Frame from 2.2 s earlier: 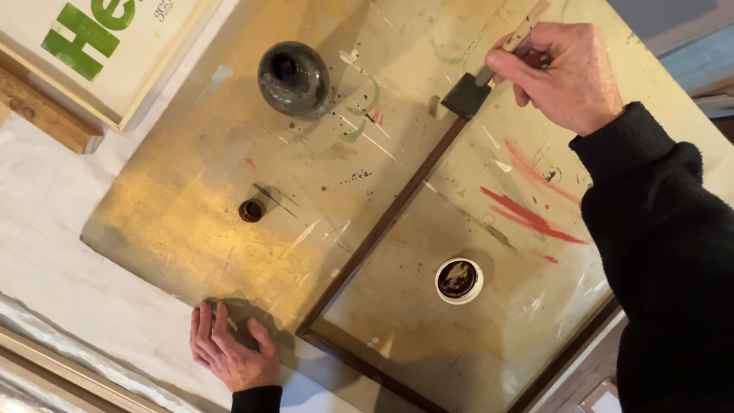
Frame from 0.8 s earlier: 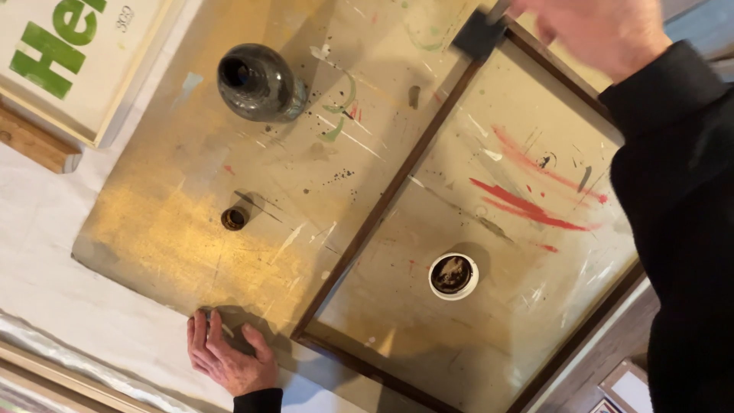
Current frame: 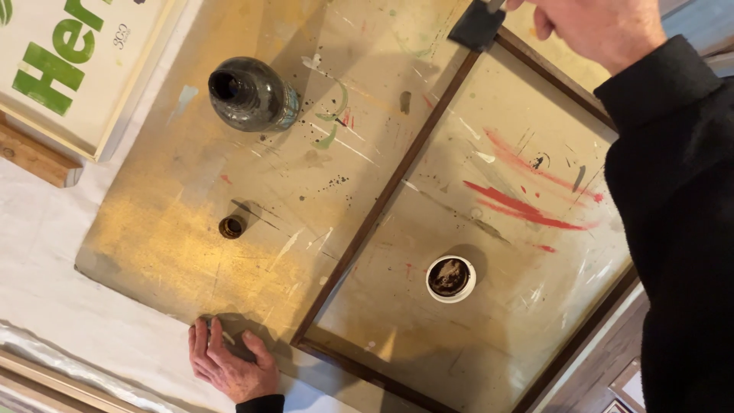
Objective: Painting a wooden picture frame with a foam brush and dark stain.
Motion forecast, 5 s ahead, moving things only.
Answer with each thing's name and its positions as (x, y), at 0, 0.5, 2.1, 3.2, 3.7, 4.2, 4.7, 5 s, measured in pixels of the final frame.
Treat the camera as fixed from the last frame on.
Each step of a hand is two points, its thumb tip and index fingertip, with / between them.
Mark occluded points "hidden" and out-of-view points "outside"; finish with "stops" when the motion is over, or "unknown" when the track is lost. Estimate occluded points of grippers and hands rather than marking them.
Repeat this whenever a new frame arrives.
black foam brush with wooden handle: (486, 14) (480, 11) (472, 21) (532, 28) (529, 37) (521, 38) (497, 92) (429, 203)
left hand: (246, 329)/(213, 319) (243, 329)/(210, 320) (242, 335)/(211, 325) (240, 332)/(209, 321) (237, 333)/(204, 324) (239, 338)/(206, 327) stops
right hand: (528, 2)/(524, 25) (542, 5)/(547, 34) (481, 31)/(498, 29) (531, 31)/(537, 33) (539, 33)/(537, 32) (524, 59)/(532, 57) (487, 99)/(495, 90) (436, 191)/(439, 189)

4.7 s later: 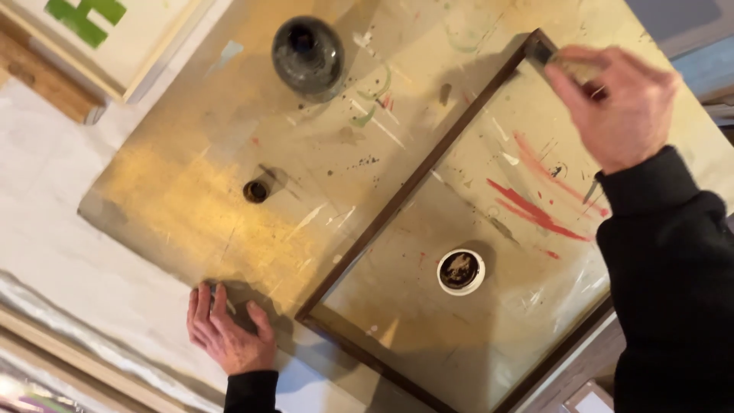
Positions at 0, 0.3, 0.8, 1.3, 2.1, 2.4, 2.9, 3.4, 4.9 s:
black foam brush with wooden handle: (565, 67) (477, 173) (536, 92) (452, 187) (322, 342) (339, 327) (319, 370) (326, 377) (638, 304)
left hand: (250, 298)/(218, 285) (247, 301)/(215, 286) (247, 305)/(215, 291) (246, 312)/(215, 298) (238, 316)/(202, 306) (234, 319)/(198, 309) (236, 322)/(200, 312) (235, 322)/(199, 313) outside
right hand: (554, 72)/(563, 64) (486, 162)/(488, 161) (521, 106)/(526, 92) (442, 214)/(440, 198) (301, 353)/(298, 341) (322, 352)/(317, 343) (296, 394)/(282, 387) (303, 399)/(290, 394) (714, 350)/(695, 321)

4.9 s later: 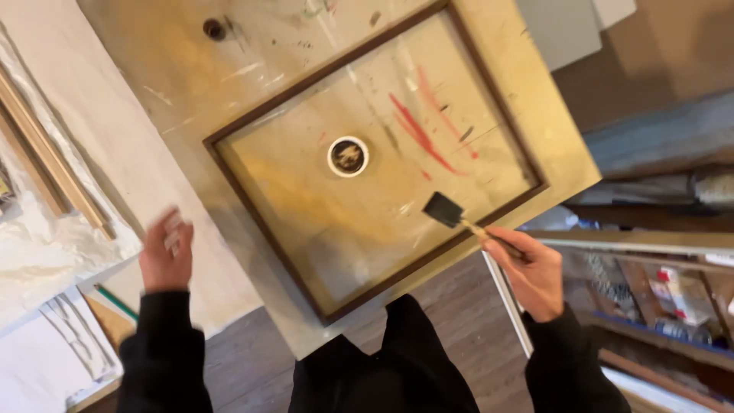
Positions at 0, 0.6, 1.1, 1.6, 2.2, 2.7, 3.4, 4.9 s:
black foam brush with wooden handle: (471, 227) (419, 155) (404, 155) (403, 165) stops
left hand: (191, 227)/(175, 211) (277, 331)/(272, 353) (290, 378)/(285, 377) (310, 385)/(308, 386) (399, 379)/(397, 372) (437, 334)/(431, 338) (445, 329)/(441, 324) outside
right hand: (495, 246)/(495, 232) (436, 169)/(432, 158) (419, 171)/(416, 160) (452, 233)/(452, 222) (526, 312)/(520, 301) (555, 293)/(562, 293) (530, 295)/(528, 289) (694, 371)/(697, 362)

